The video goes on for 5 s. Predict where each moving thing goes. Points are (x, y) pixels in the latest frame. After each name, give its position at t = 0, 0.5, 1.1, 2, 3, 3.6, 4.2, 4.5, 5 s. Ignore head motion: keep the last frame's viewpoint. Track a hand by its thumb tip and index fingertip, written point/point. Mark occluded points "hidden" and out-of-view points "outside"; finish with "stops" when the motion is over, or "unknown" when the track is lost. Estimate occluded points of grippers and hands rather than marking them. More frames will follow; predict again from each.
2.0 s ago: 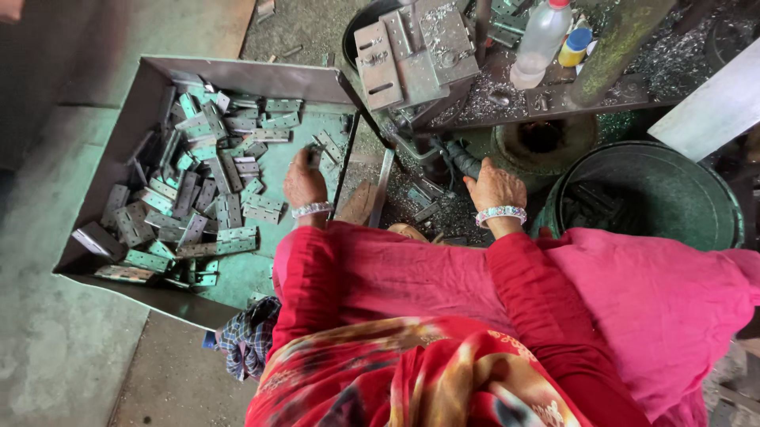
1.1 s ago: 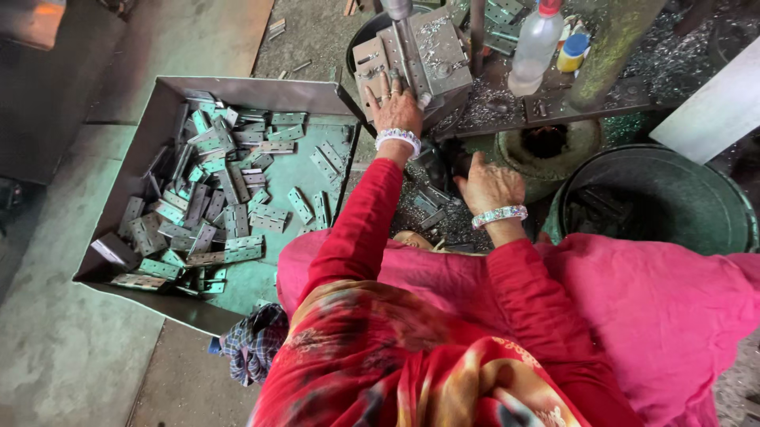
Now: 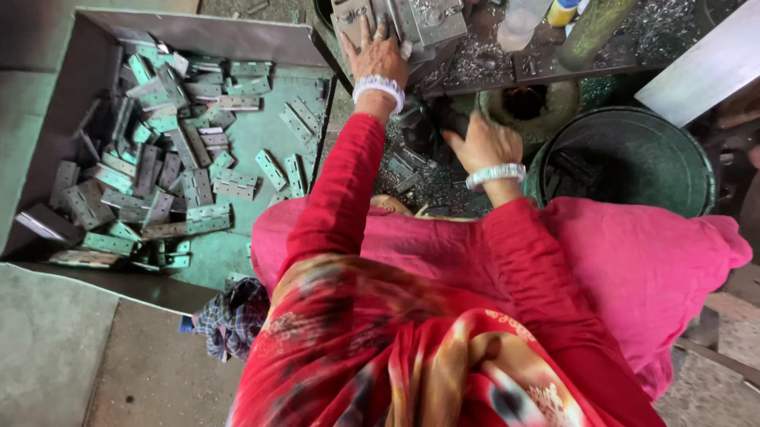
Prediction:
steel butt hinge: (393, 19) (399, 27) (390, 20) outside outside (385, 1) (392, 4) (392, 16) (390, 1)
left hand: (401, 50)/(394, 37) (410, 48)/(396, 30) (403, 58)/(391, 43) (403, 31)/(389, 24) (389, 25)/(381, 16) (397, 42)/(386, 30) (402, 43)/(390, 28) (402, 54)/(394, 41) (403, 43)/(389, 24)

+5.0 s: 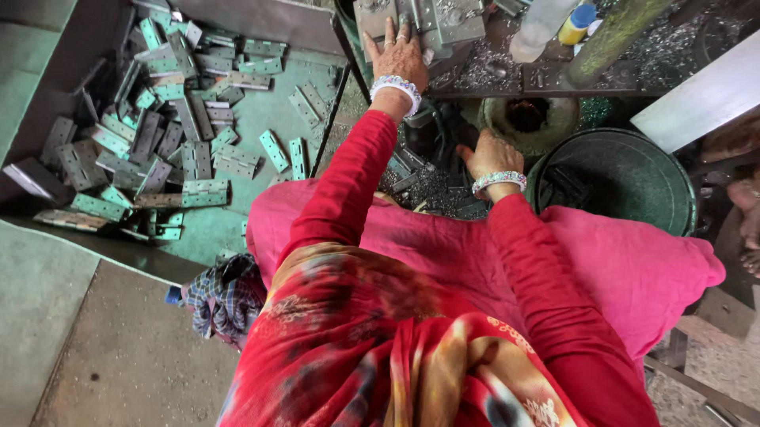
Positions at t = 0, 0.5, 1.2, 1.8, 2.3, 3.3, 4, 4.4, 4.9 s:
steel butt hinge: (414, 15) (422, 21) (417, 2) (426, 51) (415, 19) (412, 9) (413, 15) (409, 8) hidden
left hand: (423, 57)/(411, 37) (440, 70)/(414, 46) (412, 32)/(403, 2) (430, 76)/(424, 68) (420, 49)/(411, 41) (418, 47)/(411, 27) (413, 42)/(406, 23) (415, 35)/(405, 11) (417, 30)/(406, 9)

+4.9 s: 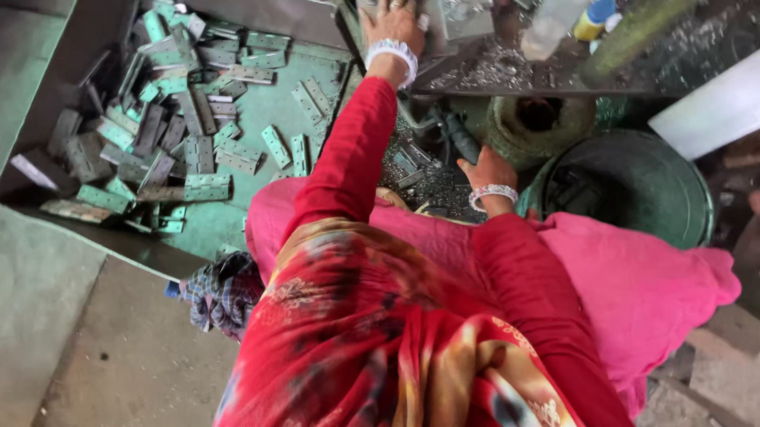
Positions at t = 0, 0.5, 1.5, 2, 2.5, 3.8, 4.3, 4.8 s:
steel butt hinge: (275, 146) (275, 146) (280, 124) (264, 120) (386, 47) (417, 24) (418, 12) (413, 9)
left hand: (423, 21)/outside (260, 132)/(245, 138) (288, 131)/(278, 131) (272, 124)/(261, 118) (374, 74)/(379, 52) (425, 50)/(414, 34) (434, 48)/(419, 28) (419, 40)/(413, 29)

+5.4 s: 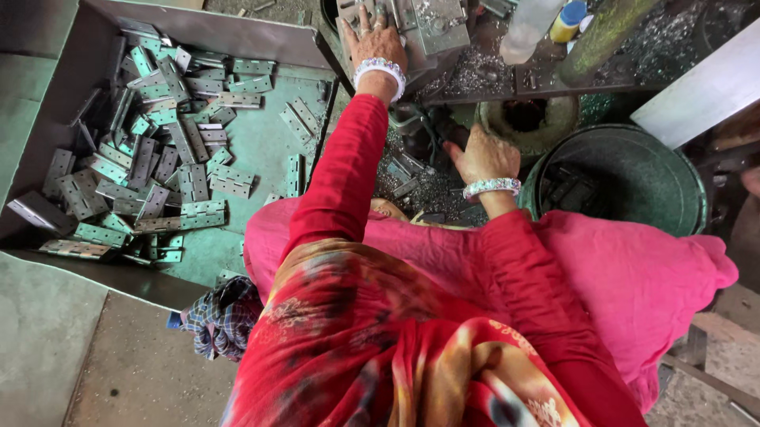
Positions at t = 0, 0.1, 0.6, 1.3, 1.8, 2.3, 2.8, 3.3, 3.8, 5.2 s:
steel butt hinge: (393, 14) (393, 9) (402, 33) (416, 67) (417, 30) (400, 30) (400, 31) (394, 29) (396, 27) (380, 17)
left hand: (397, 39)/(389, 21) (397, 34)/(388, 16) (395, 21)/(390, 6) (402, 87)/(395, 55) (421, 37)/(406, 29) (401, 56)/(397, 54) (405, 64)/(397, 55) (405, 57)/(396, 49) (406, 64)/(397, 48) (376, 37)/(368, 14)
right hand: (452, 150)/(477, 143) (448, 157)/(472, 150) (450, 159)/(473, 154) (454, 149)/(476, 141) (454, 151)/(476, 142) (451, 153)/(475, 145) (452, 152)/(477, 145) (449, 154)/(477, 147) (449, 155)/(476, 150) (449, 165)/(471, 156)

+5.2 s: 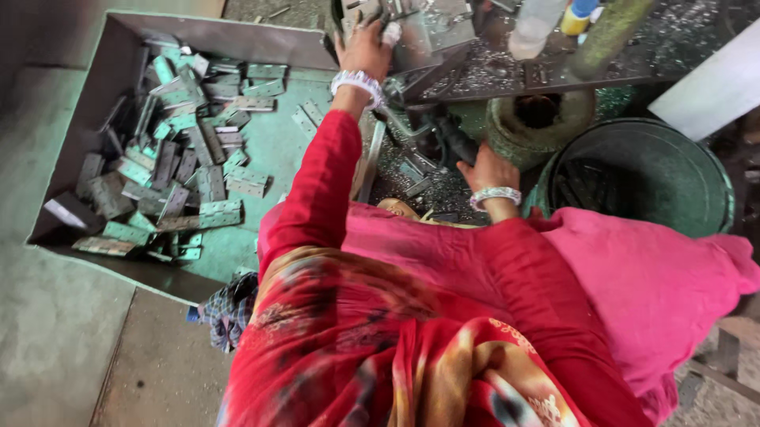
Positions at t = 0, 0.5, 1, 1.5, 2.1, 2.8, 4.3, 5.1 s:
steel butt hinge: (308, 175) (308, 175) (298, 155) (290, 138) (283, 132) (312, 60) (412, 16) (420, 35)
left hand: (386, 39)/(378, 17) (289, 122)/(272, 117) (309, 156)/(285, 137) (303, 142)/(283, 127) (293, 130)/(280, 129) (322, 81)/(320, 62) (419, 53)/(409, 45) (420, 59)/(410, 46)

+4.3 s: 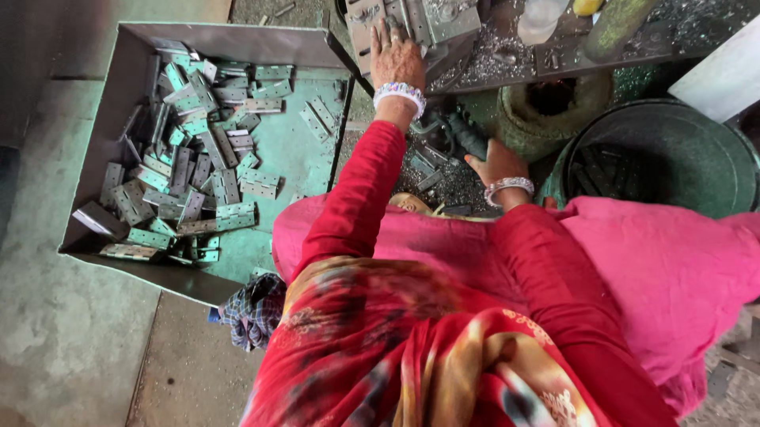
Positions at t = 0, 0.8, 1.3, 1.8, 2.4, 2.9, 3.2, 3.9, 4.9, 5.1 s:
steel butt hinge: (405, 19) (415, 37) (410, 27) (405, 19) (404, 13) (427, 59) (413, 11) (414, 38) (416, 22) (414, 29)
left hand: (417, 55)/(407, 48) (419, 61)/(409, 49) (408, 59)/(404, 41) (405, 46)/(398, 23) (404, 40)/(399, 25) (415, 81)/(404, 48) (421, 34)/(412, 13) (422, 61)/(411, 52) (420, 48)/(409, 34) (417, 58)/(409, 45)

